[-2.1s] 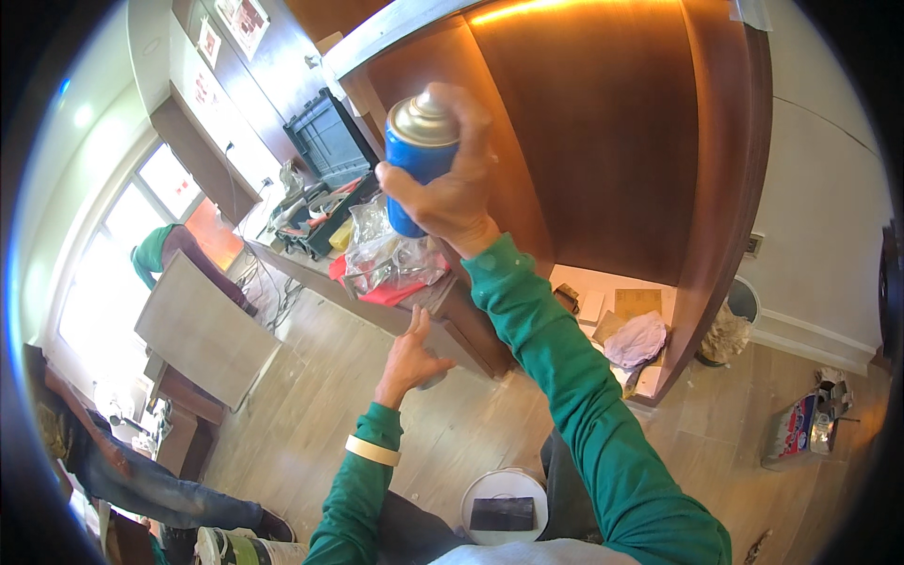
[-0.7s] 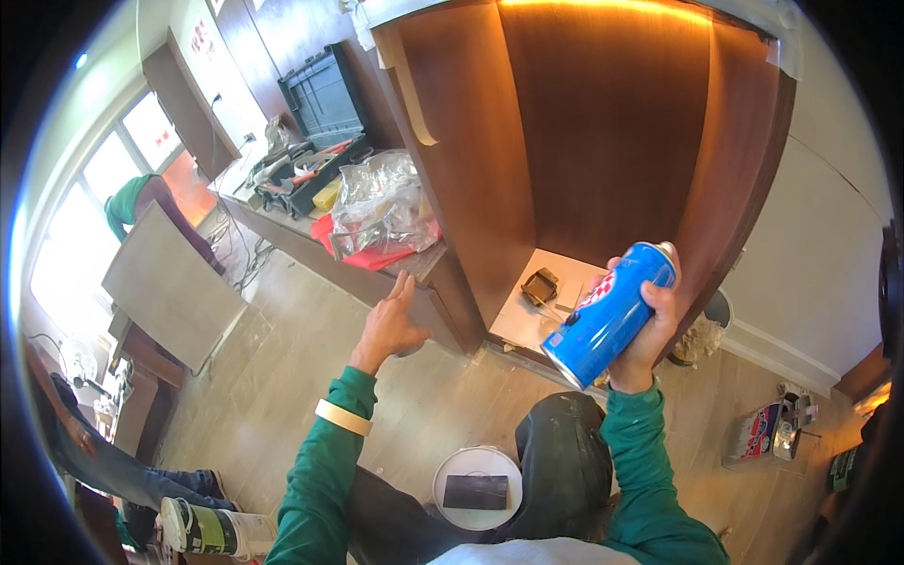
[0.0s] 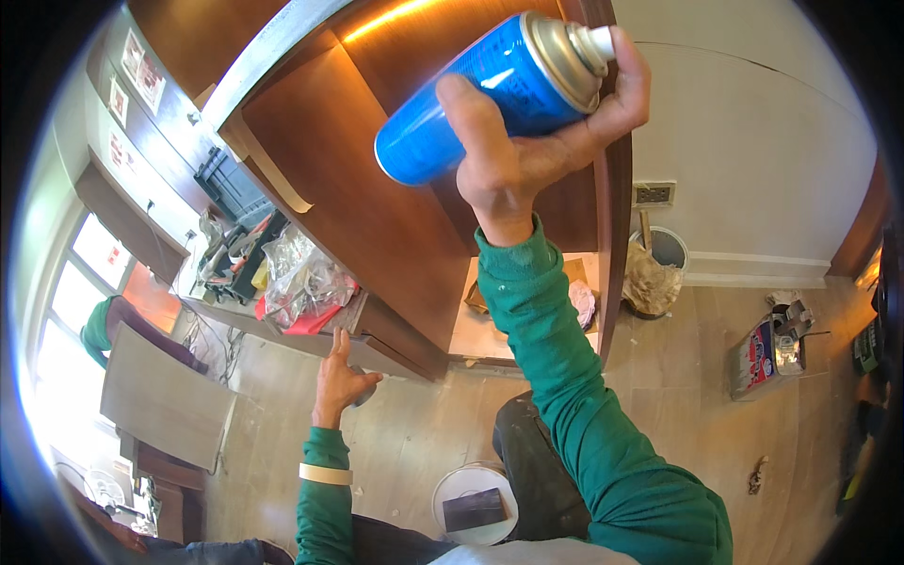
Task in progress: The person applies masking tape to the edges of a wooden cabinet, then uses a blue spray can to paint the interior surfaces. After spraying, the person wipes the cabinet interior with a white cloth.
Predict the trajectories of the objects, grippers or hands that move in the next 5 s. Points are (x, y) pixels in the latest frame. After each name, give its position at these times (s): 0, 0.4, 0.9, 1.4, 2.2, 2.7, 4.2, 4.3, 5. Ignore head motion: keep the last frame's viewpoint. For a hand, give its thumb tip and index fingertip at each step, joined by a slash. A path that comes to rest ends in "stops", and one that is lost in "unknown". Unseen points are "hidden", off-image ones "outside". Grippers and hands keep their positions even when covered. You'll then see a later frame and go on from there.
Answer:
blue spray can: (487, 102) (448, 135) (454, 104) (414, 121) (388, 149) (431, 115) (268, 208) (258, 220) (263, 237)
right hand: (458, 76)/(624, 32) (404, 139)/(531, 52) (414, 104)/(550, 25) (369, 128)/(477, 37) (344, 155)/(451, 62) (395, 109)/(547, 29) (244, 211)/(265, 141) (238, 219)/(254, 154) (250, 244)/(253, 176)

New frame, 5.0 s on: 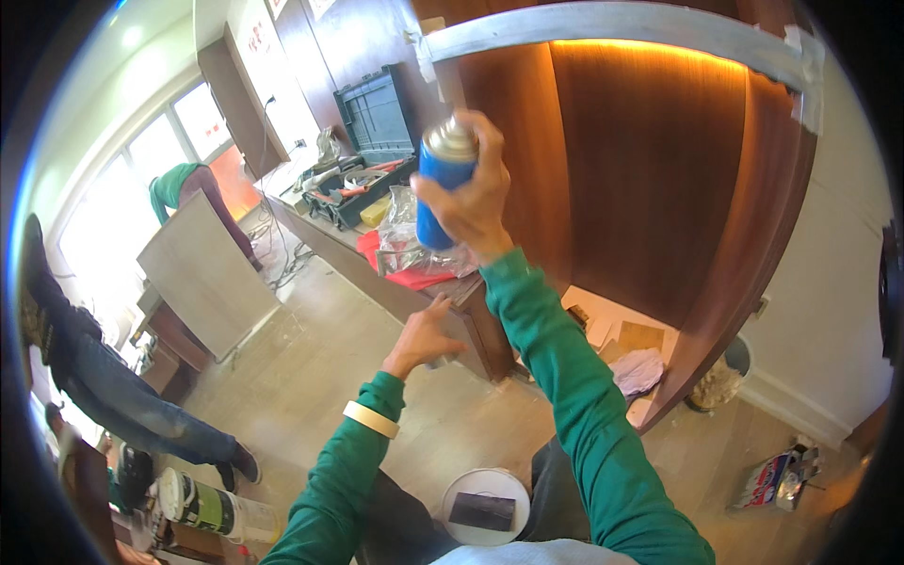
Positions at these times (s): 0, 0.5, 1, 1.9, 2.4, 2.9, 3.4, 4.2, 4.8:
blue spray can: (445, 184) (510, 395) (515, 402) (295, 43) outside outside outside outside outside
gray spray can cap: (439, 357) (473, 355) (451, 348) (303, 451) (164, 487) hidden outside outside outside
left hand: (461, 346)/(443, 303) (492, 354)/(485, 334) (463, 335)/(456, 325) (327, 446)/(321, 444) (183, 475)/(228, 464) unknown
right hand: (425, 183)/(465, 124) (501, 409)/(495, 323) (500, 410)/(499, 334) outside/(498, 26) unknown

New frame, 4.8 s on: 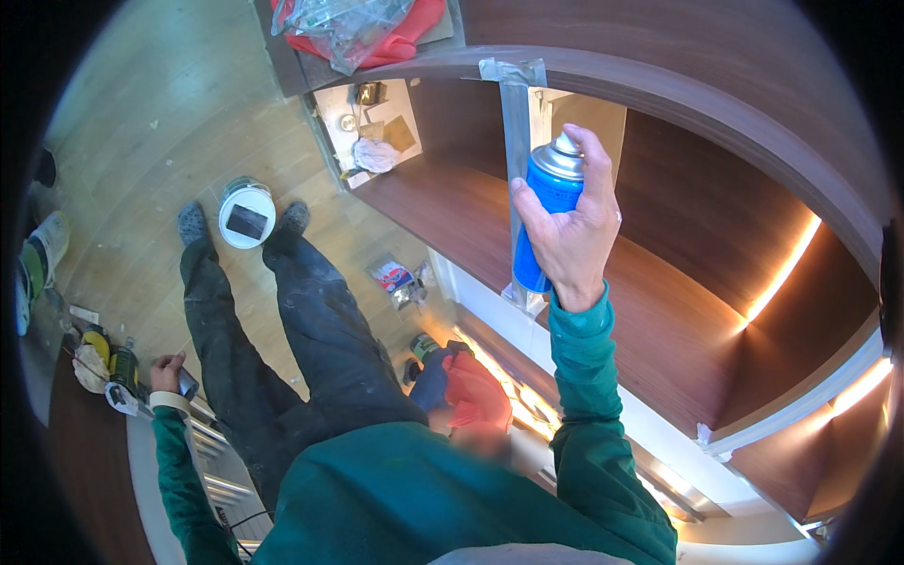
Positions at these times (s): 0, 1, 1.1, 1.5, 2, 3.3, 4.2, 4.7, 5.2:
blue spray can: (547, 212) (555, 245) (559, 227) (549, 275) (514, 395) (479, 301) (481, 317) (476, 303) (472, 285)
gray spray can cap: (185, 381) (194, 385) (193, 384) (191, 385) (115, 337) hidden hidden hidden hidden
left hand: (180, 354)/(179, 359) (191, 358)/(189, 362) (191, 356)/(189, 361) (189, 359)/(186, 364) (119, 309)/(116, 309) unknown
right hand: (525, 186)/(572, 131) (534, 219)/(589, 170) (535, 200)/(594, 151) (536, 243)/(585, 202) (560, 376)/(578, 350) (500, 288)/(499, 315) (505, 311)/(498, 335) (497, 289)/(495, 314) (494, 268)/(492, 293)

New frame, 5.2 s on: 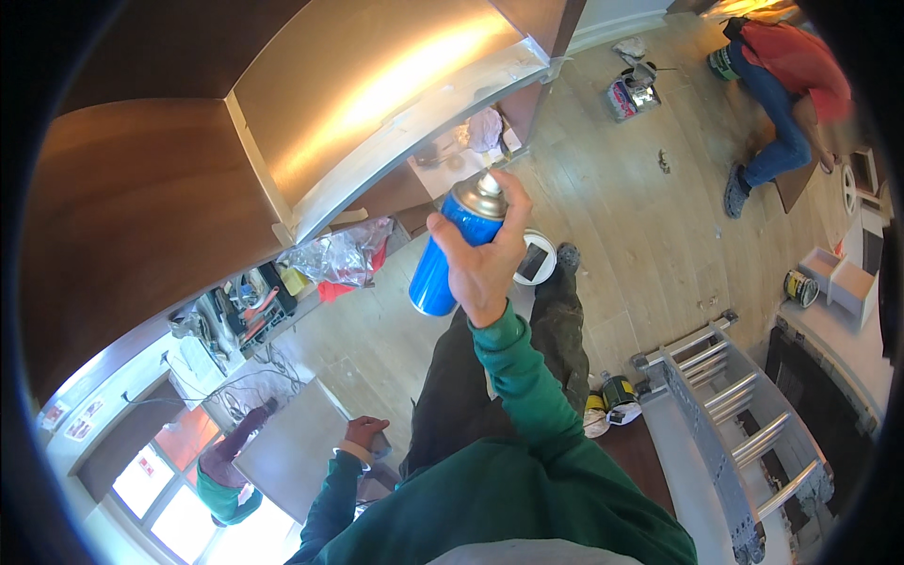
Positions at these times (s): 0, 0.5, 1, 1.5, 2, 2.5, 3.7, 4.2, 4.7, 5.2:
blue spray can: (455, 247) (443, 246) (425, 263) (394, 285) (359, 317) (374, 357) outside outside outside outside
gray spray can cap: (379, 444) (378, 444) (373, 438) (360, 436) (361, 436) (364, 429) outside outside outside outside
left hand: (386, 429)/(382, 425) (385, 429)/(383, 426) (381, 422)/(378, 421) (368, 417)/(365, 416) (369, 418)/(367, 417) (353, 414)/(357, 404) outside/(517, 564) outside/(541, 563) outside/(528, 554) outside/(524, 545)
right hand: (439, 217)/(497, 170) (424, 217)/(487, 172) (401, 236)/(463, 192) (370, 264)/(424, 223) (336, 300)/(371, 259) (354, 360)/(361, 304) outside outside outside outside

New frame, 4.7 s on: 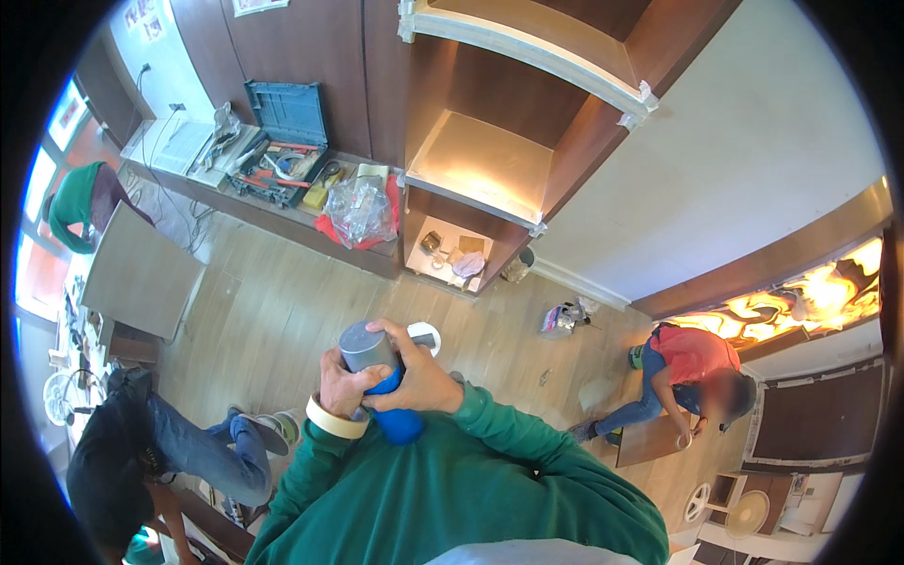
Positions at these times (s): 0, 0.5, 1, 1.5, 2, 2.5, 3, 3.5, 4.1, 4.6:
blue spray can: (384, 393) (377, 388) (451, 270) (526, 154) (508, 154) stops
gray spray can cap: (366, 349) (356, 346) (459, 217) (539, 127) (518, 138) (516, 138) (523, 136) stops
left hand: (386, 369)/(383, 341) (377, 376)/(373, 348) (393, 318)/(387, 302) (441, 198)/(424, 172) (494, 89)/(493, 31) (524, 94)/(532, 41) (416, 154)/(401, 111) (409, 457)/(402, 460) (387, 416)/(384, 420) (378, 470)/(377, 473)
right hand: (373, 400)/(373, 322) (366, 397)/(366, 316) (436, 271)/(468, 206) (512, 149)/(546, 126) (495, 145)/(524, 133) (494, 153)/(525, 136) (498, 153)/(532, 134) (500, 153)/(543, 132) (481, 201)/(495, 178) (448, 185)/(461, 162)

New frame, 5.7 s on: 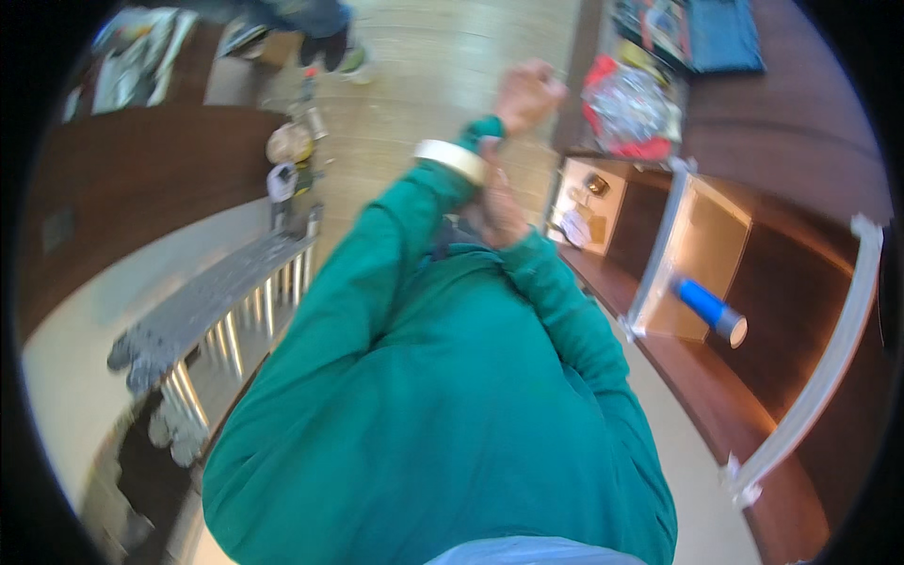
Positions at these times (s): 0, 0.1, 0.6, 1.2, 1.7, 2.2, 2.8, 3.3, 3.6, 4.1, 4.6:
crumpled white cloth: (575, 227) (575, 227) (575, 227) (575, 227) (575, 239) (552, 226) (470, 216) (441, 202) (417, 207) (453, 242) (547, 312)
left hand: (560, 84)/(552, 75) (541, 61)/(535, 52) (420, 196)/(409, 186) (411, 272)/(388, 244) (415, 265)/(392, 241) (409, 249)/(389, 231) (458, 212)/(466, 204) (428, 206)/(429, 203) (419, 217)/(421, 212) (440, 244)/(442, 221) (561, 292)/(555, 277)
right hand: (495, 144)/(448, 154) (448, 148)/(397, 170) (550, 233)/(539, 230) (571, 233)/(577, 239) (583, 241)/(588, 254) (560, 231)/(559, 226) (502, 207)/(481, 200) (443, 212)/(459, 199) (404, 225)/(413, 206) (451, 236)/(442, 230) (558, 305)/(556, 288)

